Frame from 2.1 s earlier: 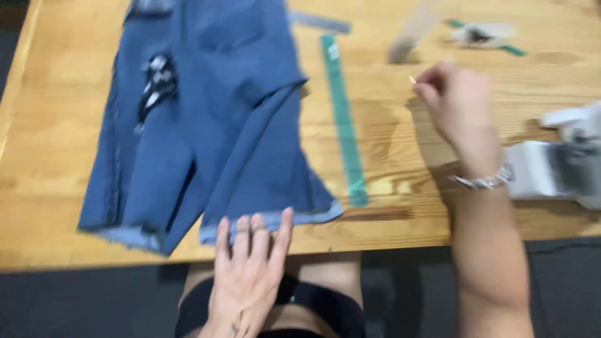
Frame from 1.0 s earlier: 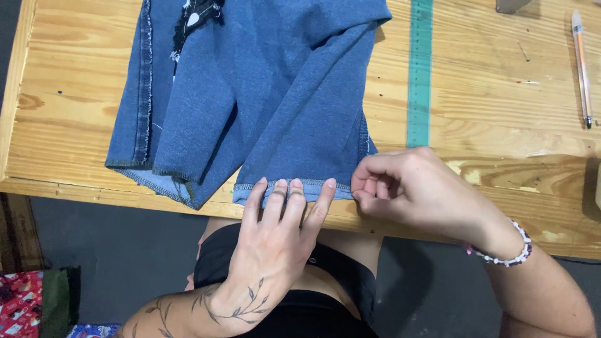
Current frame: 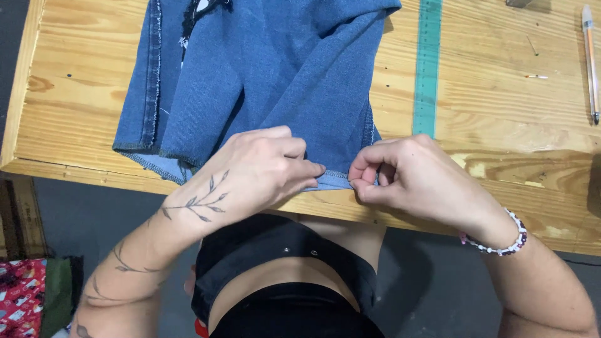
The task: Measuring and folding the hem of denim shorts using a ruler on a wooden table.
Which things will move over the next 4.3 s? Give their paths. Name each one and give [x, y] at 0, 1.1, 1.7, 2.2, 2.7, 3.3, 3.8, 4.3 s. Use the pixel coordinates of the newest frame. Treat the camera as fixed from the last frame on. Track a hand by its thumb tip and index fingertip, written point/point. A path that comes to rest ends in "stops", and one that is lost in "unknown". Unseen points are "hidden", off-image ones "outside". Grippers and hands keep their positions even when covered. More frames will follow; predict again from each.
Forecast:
blue denim shorts: [255, 80] [264, 79] [261, 85] [262, 87] [262, 75] [268, 80] [266, 83] [279, 72]
sewing pin: hidden [347, 182] hidden hidden [342, 180] [365, 185] hidden hidden
left hand: [316, 186]/[320, 172] [340, 176]/[330, 185] [337, 188]/[323, 184] [340, 186]/[325, 188] [328, 179]/[317, 184] [310, 176]/[309, 185] [302, 182]/[288, 171] [356, 214]/[340, 178]
right hand: [364, 190]/[360, 198] [346, 190]/[352, 192] [348, 183]/[349, 189] [346, 187]/[377, 169] [355, 191]/[384, 165] [403, 173]/[409, 184] [390, 184]/[402, 179] [455, 151]/[463, 145]

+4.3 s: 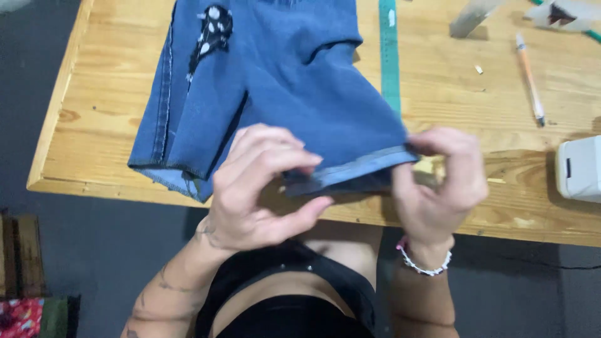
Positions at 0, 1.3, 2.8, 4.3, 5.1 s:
blue denim shorts: [263, 89] [280, 56] [259, 52] [305, 75] [288, 100]
left hand: [326, 191]/[310, 161] outside outside [286, 177]/[294, 157] [211, 181]/[217, 192]
right hand: [407, 146]/[410, 139] [348, 173]/[357, 167] [367, 5]/outside [332, 154]/[335, 148] [369, 179]/[357, 172]

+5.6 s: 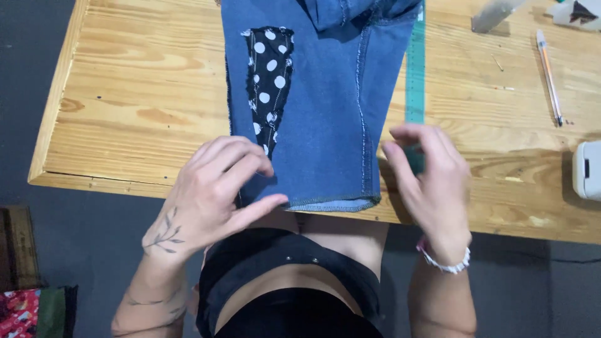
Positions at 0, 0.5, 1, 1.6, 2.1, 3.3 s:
blue denim shorts: [315, 94] [306, 106] [308, 106] [312, 106] [312, 106] [313, 101]
left hand: [288, 206]/[268, 178] [265, 208]/[260, 195] [243, 192]/[238, 183] [316, 166]/[323, 173] [338, 174]/[329, 178] [327, 165]/[338, 168]
right hand: [383, 147]/[390, 139] [351, 204]/[364, 172] [352, 191]/[352, 186] [364, 190]/[361, 194] [357, 184]/[358, 186] [358, 177]/[345, 172]

